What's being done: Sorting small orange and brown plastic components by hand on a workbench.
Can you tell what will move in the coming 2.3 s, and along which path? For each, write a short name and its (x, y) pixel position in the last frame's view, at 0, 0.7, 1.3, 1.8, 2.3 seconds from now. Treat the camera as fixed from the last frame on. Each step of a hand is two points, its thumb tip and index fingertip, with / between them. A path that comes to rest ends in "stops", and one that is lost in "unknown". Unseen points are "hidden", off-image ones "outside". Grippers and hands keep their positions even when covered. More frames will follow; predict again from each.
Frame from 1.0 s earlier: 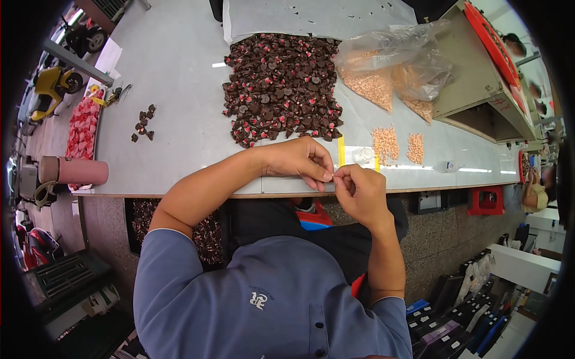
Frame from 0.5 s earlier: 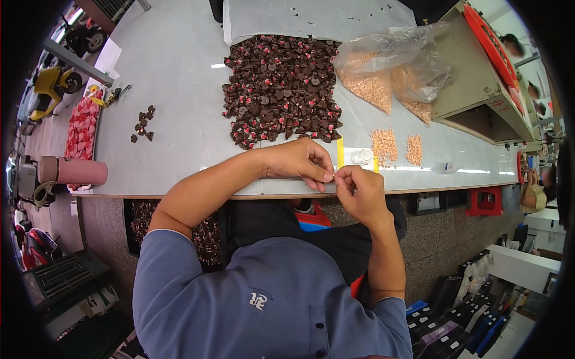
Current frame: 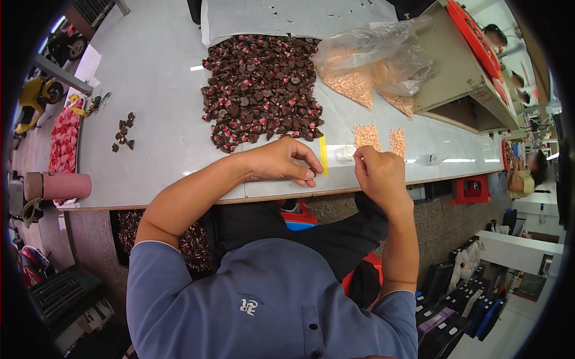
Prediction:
small brown plastic component: (316, 172) (319, 167) (316, 168) (315, 170) (304, 168)
left hand: (314, 175)/(318, 172) (316, 169)/(321, 165) (314, 167)/(319, 163) (312, 170)/(315, 164) (304, 169)/(306, 162)
right hand: (360, 158)/(363, 158) (342, 167)/(343, 166) (325, 170)/(328, 168) (422, 170)/(424, 164) (427, 155)/(437, 161)

